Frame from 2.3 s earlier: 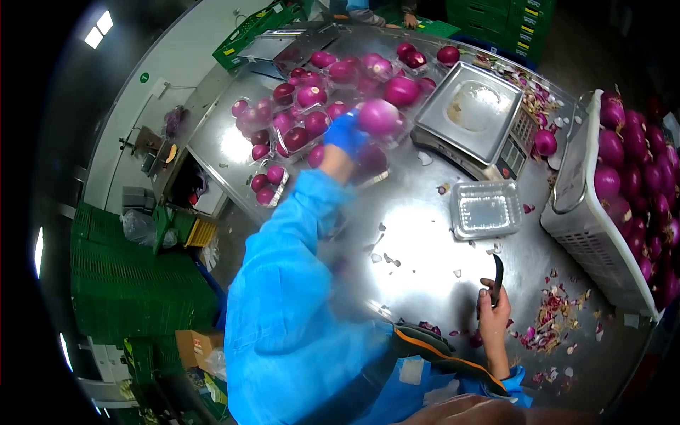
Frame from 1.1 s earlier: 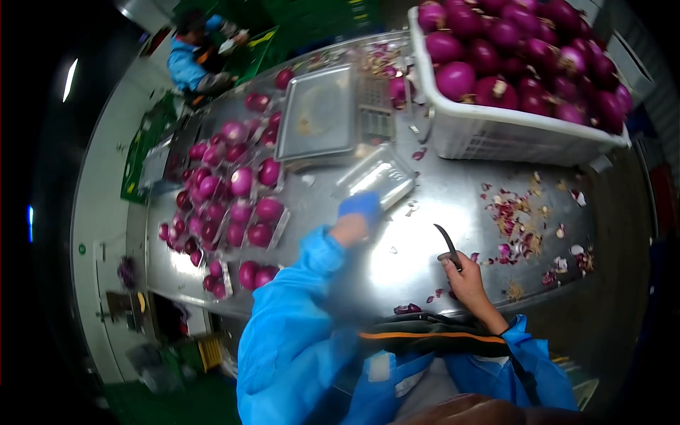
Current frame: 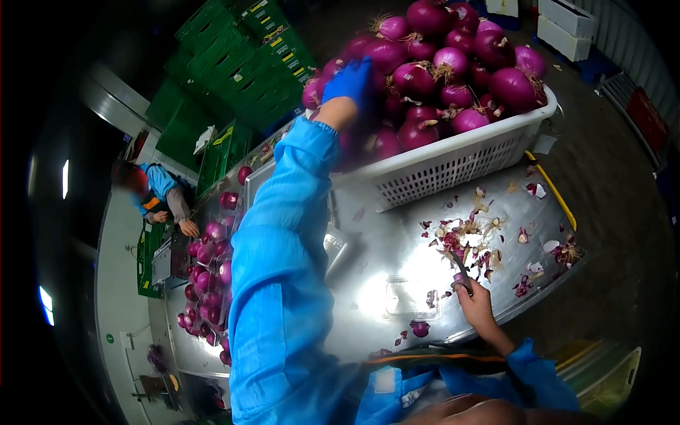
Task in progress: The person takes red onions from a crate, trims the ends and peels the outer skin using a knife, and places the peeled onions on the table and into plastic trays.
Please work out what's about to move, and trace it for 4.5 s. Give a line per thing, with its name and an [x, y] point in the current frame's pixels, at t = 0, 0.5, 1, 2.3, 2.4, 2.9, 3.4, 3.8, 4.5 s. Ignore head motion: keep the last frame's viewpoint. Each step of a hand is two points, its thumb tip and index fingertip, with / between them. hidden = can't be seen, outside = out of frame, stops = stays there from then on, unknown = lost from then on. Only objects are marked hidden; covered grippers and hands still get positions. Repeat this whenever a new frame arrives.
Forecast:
curved knife: [463, 273] [476, 258] [458, 276] [482, 274] [483, 269] [454, 285] [462, 289] [467, 283] [471, 292]
red onion: [359, 83] [409, 162] [458, 291] [472, 276] [463, 279] [455, 290] [451, 289] [456, 288] [414, 298]
left hand: [367, 91]/[370, 62] [405, 166]/[391, 134] [451, 300]/[444, 257] [466, 297]/[457, 248] [447, 282]/[441, 247] [452, 306]/[440, 264] [450, 303]/[436, 263] [449, 297]/[439, 264] [413, 305]/[405, 275]
right hand: [457, 286]/[455, 283] [470, 268]/[466, 266] [479, 279]/[476, 265] [482, 271]/[465, 276] [467, 282]/[463, 266] [468, 290]/[468, 274] [460, 298]/[466, 280] [461, 294]/[465, 275] [468, 296]/[470, 288]

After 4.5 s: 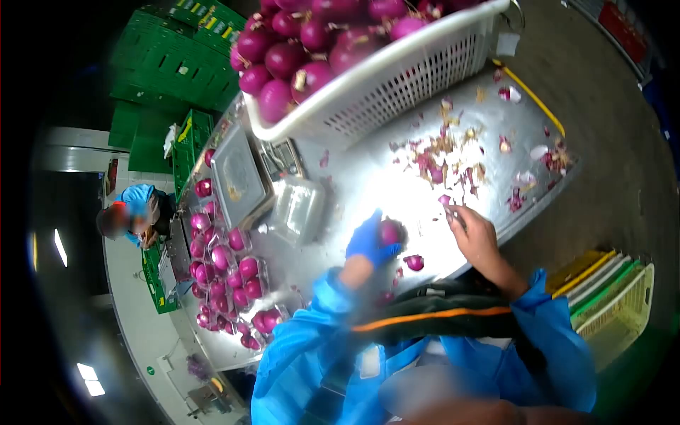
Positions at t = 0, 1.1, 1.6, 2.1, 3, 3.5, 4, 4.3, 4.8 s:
curved knife: [455, 215] [482, 177] [433, 202] [455, 188] [467, 187] [434, 211] [455, 192] [456, 197] [443, 216]
red onion: [389, 233] [400, 242] stops
red onion: hidden [405, 71] [421, 208] [423, 205] [439, 199] [420, 215] [420, 210] [374, 226] [378, 242]
left hand: [397, 240]/[382, 209] [387, 72]/[406, 55] [416, 212]/[422, 181] [433, 225]/[417, 176] [439, 223]/[415, 167] [430, 228]/[415, 192] [430, 229]/[410, 182] [386, 241]/[369, 201] [368, 247]/[362, 219]
right hand: [453, 220]/[452, 210] [477, 183]/[474, 177] [456, 202]/[449, 184] [449, 206]/[451, 180] [458, 195]/[447, 181] [456, 216]/[449, 196] [457, 202]/[456, 187] [456, 214]/[453, 212] [440, 234]/[441, 232]

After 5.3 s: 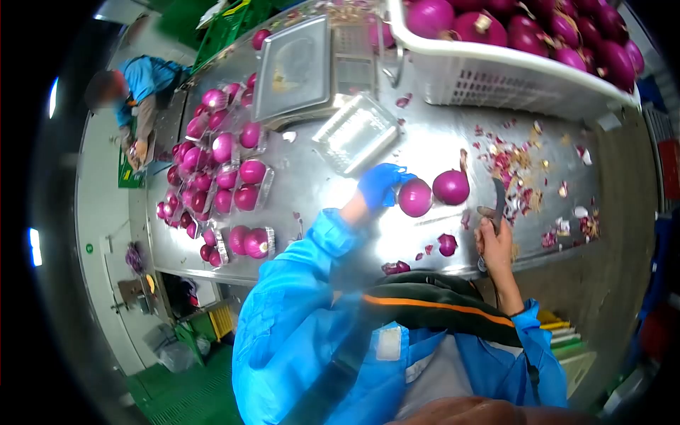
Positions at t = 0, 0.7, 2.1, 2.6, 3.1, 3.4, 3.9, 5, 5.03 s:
curved knife: [498, 210] [502, 203] [432, 203] [432, 208] [412, 203] [410, 205] [413, 203] [434, 214] [436, 215]
clear plastic tray: [432, 193] [296, 73] [288, 73] [296, 74] [299, 66] [248, 52] [244, 65] [238, 69] [238, 69]
red onion: [450, 188] [294, 62] [287, 61] [295, 63] [296, 56] [243, 46] [239, 65] [233, 68] [233, 68]
red onion: [415, 198] [296, 81] [289, 85] [297, 87] [300, 72] [250, 55] [248, 62] [243, 66] [243, 66]
left hand: [402, 172]/[407, 171] [278, 98]/[278, 100] [278, 42]/[278, 32] [281, 87]/[275, 83] [290, 85]/[289, 80] [254, 67]/[246, 66] [254, 60]/[248, 67] [363, 155]/[358, 152] [365, 157]/[359, 154]
right hand: [482, 217]/[480, 210] [498, 202]/[483, 206] [443, 212]/[448, 205] [445, 218]/[449, 210] [422, 212]/[428, 206] [419, 215]/[426, 210] [418, 207]/[426, 208] [445, 227]/[451, 223] [447, 228]/[453, 225]

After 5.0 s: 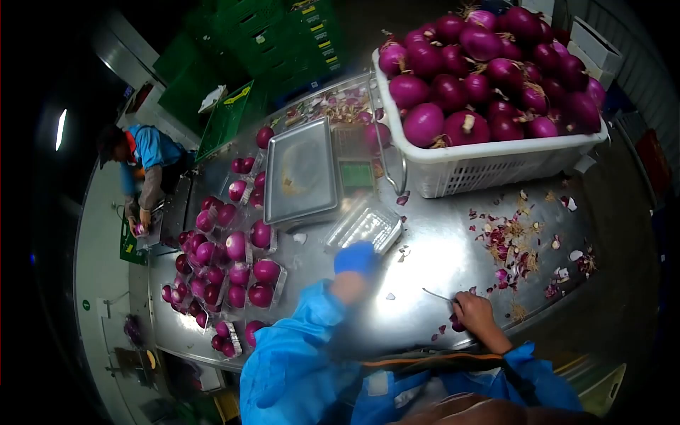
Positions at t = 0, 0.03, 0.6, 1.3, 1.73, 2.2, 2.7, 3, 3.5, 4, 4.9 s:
curved knife: [443, 297] [445, 298] [497, 287] [510, 285] [535, 257] [536, 278] [557, 270] [560, 268] [535, 284] [546, 276] [539, 264]
clear plastic tray: [365, 229] [364, 229] [458, 253] stops
red onion: hidden hidden hidden [462, 78] [521, 248] [526, 279] [535, 275] [536, 277] [523, 283] [535, 294] [457, 249]
left hand: [376, 256]/[370, 253] [378, 258]/[371, 255] [473, 193]/[470, 161] [478, 99]/[452, 59] [531, 267]/[519, 216] [533, 296]/[527, 251] [538, 295]/[541, 247] [537, 275]/[533, 264] [530, 289]/[524, 263] [542, 305]/[541, 271] [466, 266]/[454, 228]
right hand: [455, 306]/[460, 302] [457, 307]/[461, 303] [497, 293]/[501, 291] [511, 287]/[512, 284] [545, 270]/[550, 256] [547, 285]/[550, 269] [552, 285]/[560, 262] [553, 281]/[545, 269] [545, 294]/[550, 278] [551, 286]/[552, 274] [529, 279]/[526, 279]

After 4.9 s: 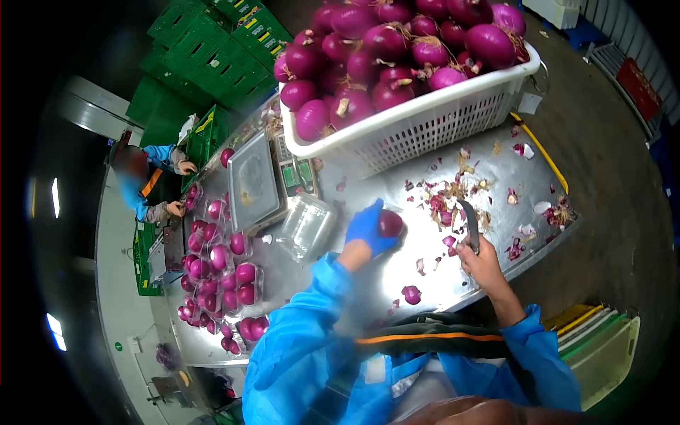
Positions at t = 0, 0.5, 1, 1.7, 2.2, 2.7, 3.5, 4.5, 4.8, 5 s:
curved knife: [472, 228] [455, 235] [467, 227] [471, 246] [475, 216] [470, 229] [474, 219] [458, 239] [474, 241] [458, 245]
red onion: hidden hidden hidden [383, 77] [436, 190] [444, 240] [449, 226] [443, 233] [427, 235] [383, 239]
left hand: [397, 240]/[382, 204] [380, 119]/[374, 93] [401, 91]/[385, 76] [403, 73]/[387, 65] [413, 168]/[443, 166] [429, 220]/[460, 221] [453, 247]/[440, 202] [453, 256]/[431, 204] [440, 258]/[414, 207] [395, 254]/[374, 214]
right hand: [459, 246]/[458, 246] [450, 248]/[451, 254] [459, 239]/[457, 247] [463, 258]/[462, 262] [475, 233]/[477, 219] [481, 237]/[477, 224] [471, 232]/[462, 241] [468, 253]/[473, 232] [472, 253]/[475, 240] [460, 257]/[464, 247]

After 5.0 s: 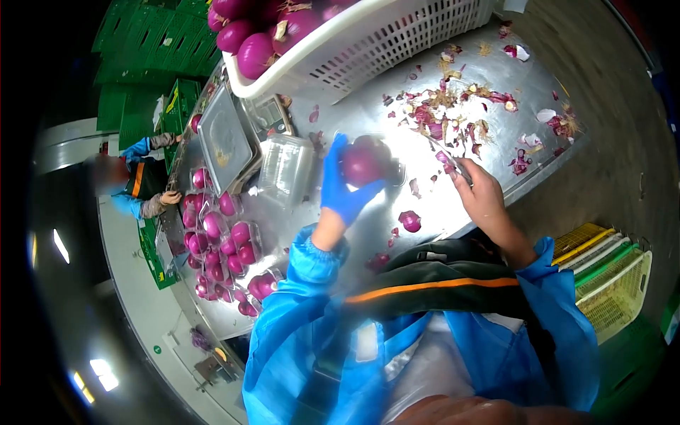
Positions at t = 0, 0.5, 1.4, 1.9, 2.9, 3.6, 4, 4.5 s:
curved knife: [453, 161] [398, 160] [410, 145] [420, 153] [338, 176] [332, 181] [360, 180] [393, 179]
clear plastic tray: [372, 159] [372, 159] [355, 157] [368, 164] [214, 189] [196, 187] stops
red onion: [371, 151] [371, 151] [361, 155] [361, 170] [225, 192] [199, 181] [194, 184] [194, 184]
red onion: [361, 166] [374, 182] [398, 171] [379, 153] [201, 184] [190, 191] stops
left hand: [378, 181]/[345, 139] [389, 208]/[367, 152] [362, 161]/[355, 139] [341, 168]/[337, 165] [209, 208]/[212, 200] [196, 199]/[200, 185] [300, 190]/[293, 184] [295, 198]/[291, 204]
right hand: [457, 176]/[460, 163] [400, 181]/[400, 172] [403, 175]/[413, 152] [417, 169]/[426, 154] [332, 191]/[338, 185] [334, 199]/[337, 197] [363, 196]/[365, 194] [394, 195]/[395, 193]

